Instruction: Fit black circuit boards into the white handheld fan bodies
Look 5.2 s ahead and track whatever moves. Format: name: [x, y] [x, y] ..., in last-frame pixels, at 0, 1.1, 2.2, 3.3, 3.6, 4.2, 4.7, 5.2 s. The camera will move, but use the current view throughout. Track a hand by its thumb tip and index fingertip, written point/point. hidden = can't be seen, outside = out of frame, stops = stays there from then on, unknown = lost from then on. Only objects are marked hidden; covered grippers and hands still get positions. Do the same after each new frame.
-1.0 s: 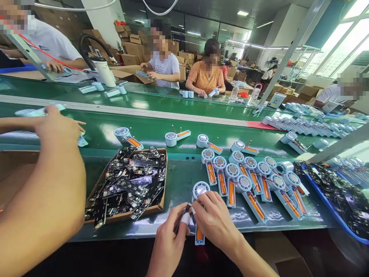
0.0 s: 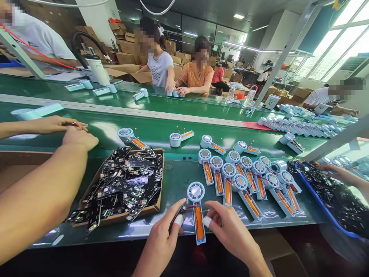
white handheld fan body: [197, 206] [196, 202] [196, 213] [191, 219] [195, 215] [192, 202] [187, 202] [190, 189]
black circuit board: [178, 215] [186, 216] [219, 269] outside [222, 272] [209, 227] [195, 224] [193, 201]
left hand: [178, 216]/[185, 200] [182, 221]/[188, 209] [201, 216]/[201, 207] [185, 216]/[189, 204] [191, 218]/[190, 205] [189, 208]/[186, 197] [183, 205]/[185, 197] [178, 206]/[180, 205]
right hand: [210, 213]/[203, 206] [195, 210]/[186, 212] [199, 227]/[200, 213] [199, 221]/[204, 247] [201, 217]/[205, 245] [203, 225]/[199, 201] [196, 231]/[187, 204] [195, 209]/[192, 187]

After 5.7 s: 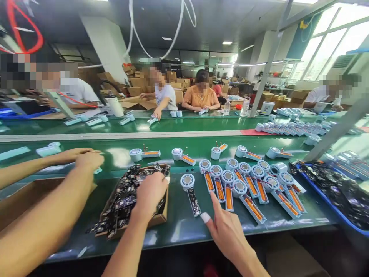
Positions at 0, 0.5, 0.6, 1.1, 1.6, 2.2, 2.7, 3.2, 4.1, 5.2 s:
white handheld fan body: [207, 174] [205, 171] [205, 172] [210, 200] [208, 203] [206, 205] [206, 208] [207, 212] stops
black circuit board: hidden [202, 202] [199, 203] [194, 215] [193, 217] [192, 217] [196, 221] [196, 221] [192, 222] [192, 225]
left hand: [163, 179]/[164, 185] [207, 205]/[206, 209] [202, 208]/[201, 209] [196, 222]/[193, 217] [200, 218]/[197, 213] [201, 214]/[201, 223] [196, 222]/[200, 230] [193, 225]/[201, 229] [193, 224]/[196, 222] [196, 224]/[196, 215]
right hand: [210, 215]/[210, 194] [209, 184]/[205, 180] [209, 189]/[205, 183] [215, 210]/[209, 206] [211, 215]/[203, 215] [208, 216]/[199, 217] [206, 216]/[201, 219] [207, 216]/[198, 217] [208, 209]/[201, 201] [208, 214]/[201, 216]

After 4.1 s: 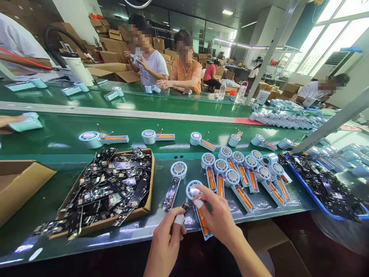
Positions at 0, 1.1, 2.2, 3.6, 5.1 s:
black circuit board: [181, 212] [181, 216] [177, 218] [187, 213] [215, 224]
left hand: [182, 216]/[185, 212] [185, 215]/[186, 204] [180, 217]/[184, 205] [184, 223]/[189, 211] unknown
right hand: [200, 200]/[193, 192] [200, 205]/[192, 207] [202, 208]/[191, 205] [199, 210]/[191, 214] [207, 211]/[208, 206]

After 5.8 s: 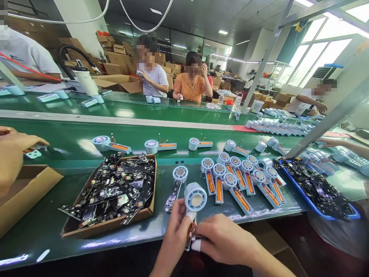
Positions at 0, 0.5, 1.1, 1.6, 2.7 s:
black circuit board: [192, 235] [206, 231] [208, 220] [202, 215] [197, 218]
left hand: [191, 209]/[189, 203] [194, 218]/[189, 205] [191, 211]/[189, 203] [191, 208]/[188, 200] [196, 212]/[192, 205]
right hand: [194, 250]/[199, 247] [201, 211]/[205, 234] [207, 225]/[203, 207] [205, 223]/[202, 201] [204, 229]/[197, 202]

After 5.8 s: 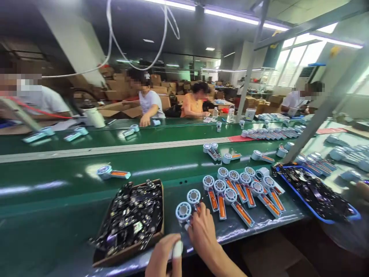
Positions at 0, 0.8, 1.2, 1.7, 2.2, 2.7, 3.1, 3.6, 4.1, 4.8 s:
white handheld fan body: [186, 216] [191, 220] [190, 218] [189, 220] [187, 225] [190, 227] [189, 223] [190, 226] [188, 226] [186, 229]
black circuit board: hidden [147, 182] [105, 182] [185, 241] [172, 237] [175, 245] [182, 240] [182, 240] [182, 238] [178, 243]
white handheld fan body: [195, 202] [203, 201] stops
right hand: [191, 226]/[192, 216] [210, 232]/[202, 222] [198, 217]/[194, 221] [192, 215]/[194, 221] [188, 236]/[176, 235] [193, 231]/[185, 233] [193, 231]/[187, 235] [193, 233]/[187, 236] [190, 233]/[182, 229] [197, 231]/[188, 236]

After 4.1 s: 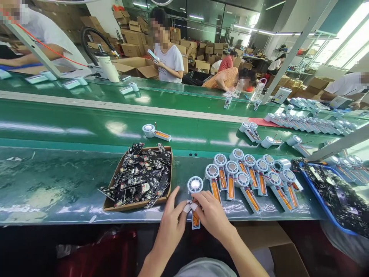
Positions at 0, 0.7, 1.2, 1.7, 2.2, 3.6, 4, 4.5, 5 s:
white handheld fan body: [195, 198] [193, 201] [194, 201] [195, 201] [189, 202] [193, 199] [193, 200] [193, 199] [195, 198]
left hand: [183, 206]/[190, 202] [183, 211]/[188, 208] [187, 212]/[192, 208] [188, 208]/[192, 213] [187, 207]/[192, 207] [186, 210]/[195, 199] [187, 208]/[196, 200] [184, 215]/[196, 197] [182, 208]/[188, 199]
right hand: [196, 204]/[189, 198] [204, 205]/[194, 207] [193, 199]/[191, 196] [194, 206]/[188, 208] [193, 207]/[190, 207] [196, 203]/[191, 200] [196, 201]/[192, 200] [200, 194]/[200, 189] [197, 198]/[191, 201]

